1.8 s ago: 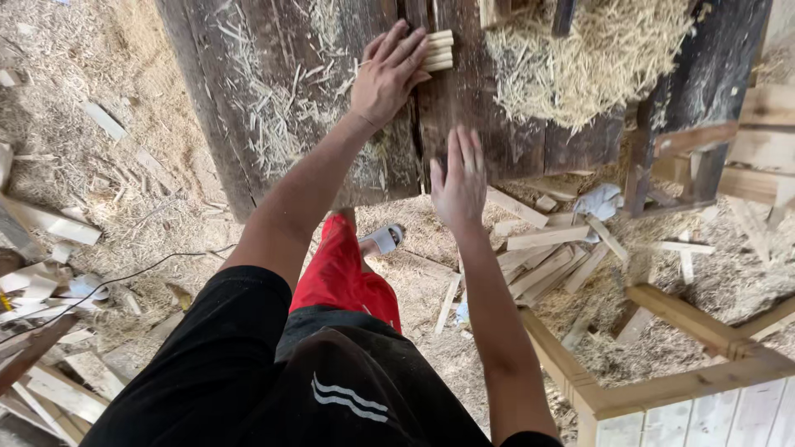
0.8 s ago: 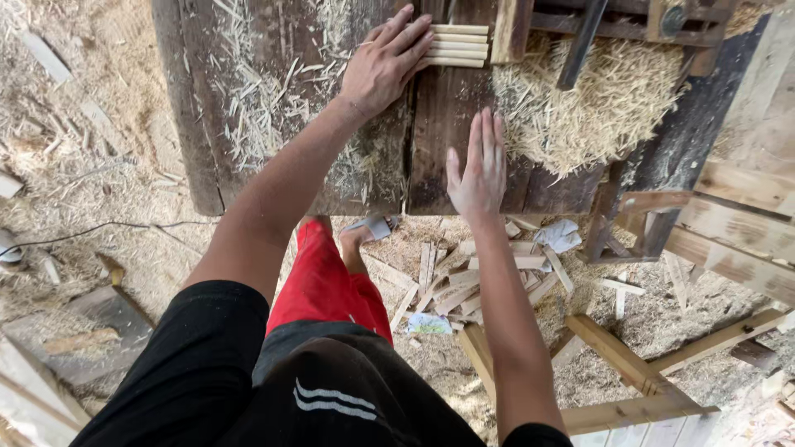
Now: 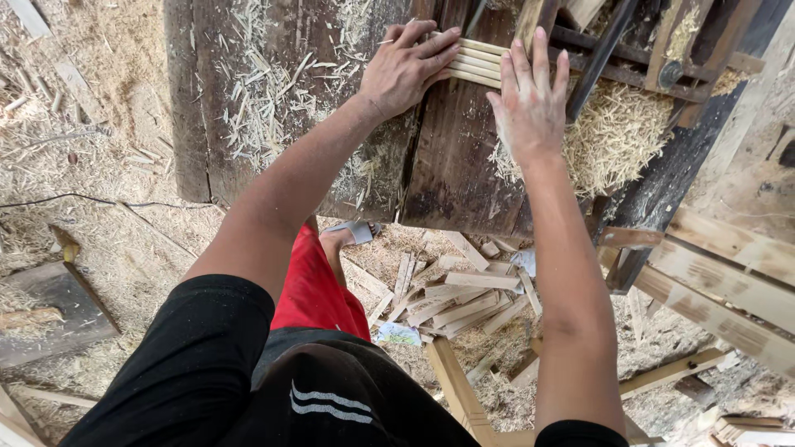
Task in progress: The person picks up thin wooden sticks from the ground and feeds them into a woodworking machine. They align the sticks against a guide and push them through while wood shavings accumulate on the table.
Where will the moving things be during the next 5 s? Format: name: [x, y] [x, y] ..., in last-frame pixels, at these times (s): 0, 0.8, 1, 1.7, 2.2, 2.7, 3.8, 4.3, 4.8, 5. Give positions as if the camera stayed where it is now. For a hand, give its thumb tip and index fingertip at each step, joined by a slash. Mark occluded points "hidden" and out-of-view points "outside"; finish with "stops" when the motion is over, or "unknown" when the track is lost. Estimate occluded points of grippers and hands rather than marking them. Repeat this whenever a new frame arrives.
bundle of thin wooden sticks: [467, 61] [460, 53] [464, 51] [470, 22] [449, 120] [443, 166] [252, 434] outside outside outside
left hand: [450, 75]/[455, 45] [440, 67]/[444, 39] [443, 64]/[445, 36] [447, 38]/[452, 3] [430, 130]/[431, 109] [430, 163]/[430, 144] outside outside [10, 396]/[5, 397] outside
right hand: [487, 96]/[508, 58] [478, 79]/[494, 43] [478, 77]/[493, 36] [483, 47]/[501, 6] [465, 140]/[476, 108] [448, 186]/[458, 168] [257, 427]/[266, 400] outside outside outside

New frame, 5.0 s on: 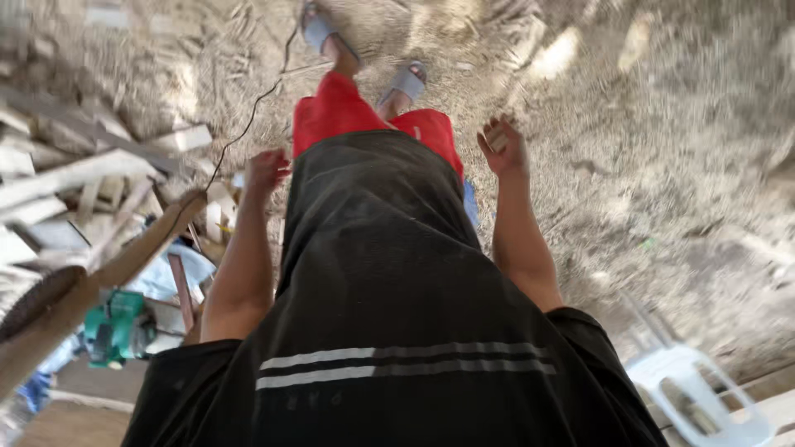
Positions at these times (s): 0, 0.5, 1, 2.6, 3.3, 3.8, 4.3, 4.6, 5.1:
left hand: [284, 142]/[290, 148] [296, 122]/[291, 122] [286, 132]/[287, 136] outside outside unknown
right hand: [505, 117]/[503, 114] [561, 123]/[545, 124] [464, 107]/[460, 113] outside outside outside outside outside outside

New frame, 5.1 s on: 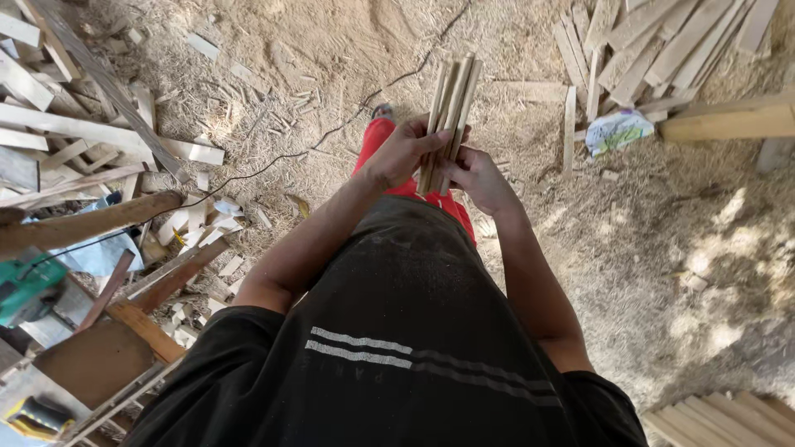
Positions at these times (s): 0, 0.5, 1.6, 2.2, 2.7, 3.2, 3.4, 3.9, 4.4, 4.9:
bundle of thin wooden sticks: [447, 122] [413, 4] outside outside outside outside outside outside outside outside
left hand: [443, 131]/[456, 124] outside outside outside outside outside outside outside outside outside
right hand: [438, 163]/[431, 159] [410, 60]/[403, 64] outside outside outside outside outside outside outside outside

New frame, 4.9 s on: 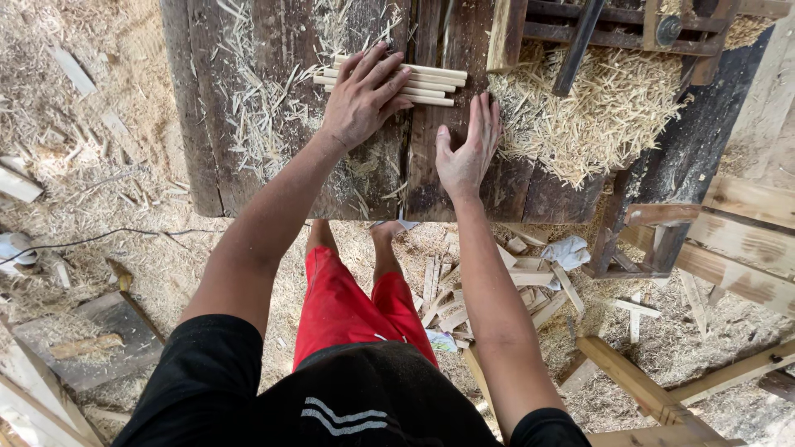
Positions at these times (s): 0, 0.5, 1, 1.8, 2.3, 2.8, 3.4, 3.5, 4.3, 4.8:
bundle of thin wooden sticks: [397, 81] [420, 52] [431, 55] [431, 56] [427, 53] [428, 48] [432, 45] [432, 47] [435, 43] [435, 36]
left hand: [410, 103]/[408, 67] [441, 77]/[428, 35] [407, 74]/[404, 33] [411, 70]/[413, 36] [399, 65]/[405, 29] [403, 64]/[407, 29] [409, 60]/[414, 25] [412, 60]/[415, 26] [415, 59]/[416, 26] [414, 50]/[415, 19]
right hand: [444, 130]/[479, 96] [438, 117]/[460, 73] [439, 103]/[461, 59] [461, 111]/[495, 79] [453, 115]/[487, 81] [447, 115]/[479, 79] [447, 123]/[470, 86] [443, 115]/[467, 74] [468, 73]/[479, 28] [465, 61]/[479, 20]

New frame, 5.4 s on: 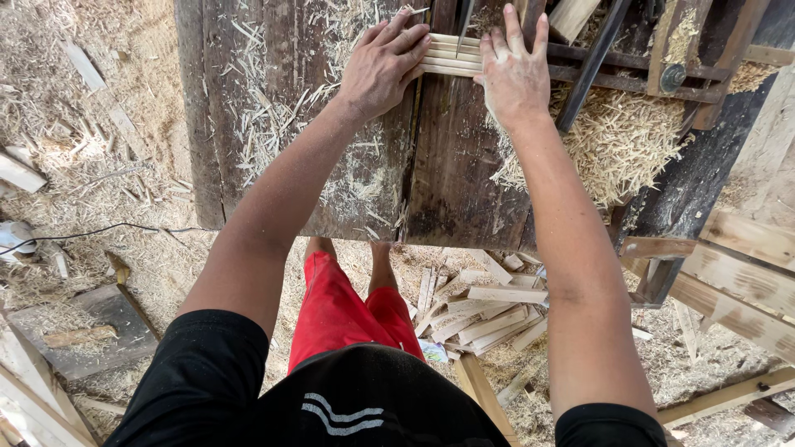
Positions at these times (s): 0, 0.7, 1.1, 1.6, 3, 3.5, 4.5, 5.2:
bundle of thin wooden sticks: [445, 55] [442, 56] [408, 187] [418, 191] [425, 121] [412, 109] [462, 80] [462, 77]
short cut wooden stick pieces: hidden hidden [447, 200] [427, 261] hidden hidden hidden hidden
left hand: [423, 67]/[426, 37] [423, 75]/[425, 46] [402, 203]/[415, 182] [405, 202]/[414, 186] [420, 137]/[425, 108] [401, 137]/[410, 107] [443, 95]/[449, 64] [442, 90]/[449, 62]
right hand: [474, 77]/[486, 34] [479, 79]/[486, 52] [438, 211]/[449, 196] [421, 256]/[423, 250] [417, 213]/[447, 191] [414, 150]/[434, 112] [470, 190]/[498, 158] [482, 99]/[494, 64]

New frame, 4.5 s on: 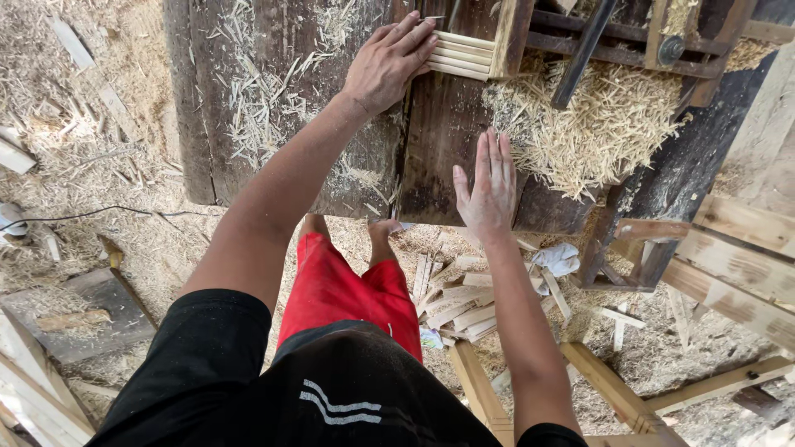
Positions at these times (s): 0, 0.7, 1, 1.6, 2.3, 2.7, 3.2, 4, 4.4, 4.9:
bundle of thin wooden sticks: [450, 53] [450, 51] [453, 42] [458, 19] [426, 163] [412, 180] [231, 241] [37, 297] hidden hidden
left hand: [430, 69]/[436, 36] [429, 65]/[437, 35] [431, 55]/[437, 23] [436, 35]/[440, 0] [393, 164]/[415, 143] [396, 179]/[409, 159] [241, 263]/[249, 247] [50, 304]/[54, 293] [28, 204]/[29, 205] [74, 239]/[69, 233]
right hand: [457, 169]/[486, 135] [471, 75]/[484, 38] [471, 62]/[483, 26] [479, 34]/[490, 0] [443, 179]/[449, 156] [416, 195]/[425, 193] [338, 326]/[343, 319] [240, 433]/[242, 427] [203, 330]/[210, 331] [221, 268]/[230, 262]

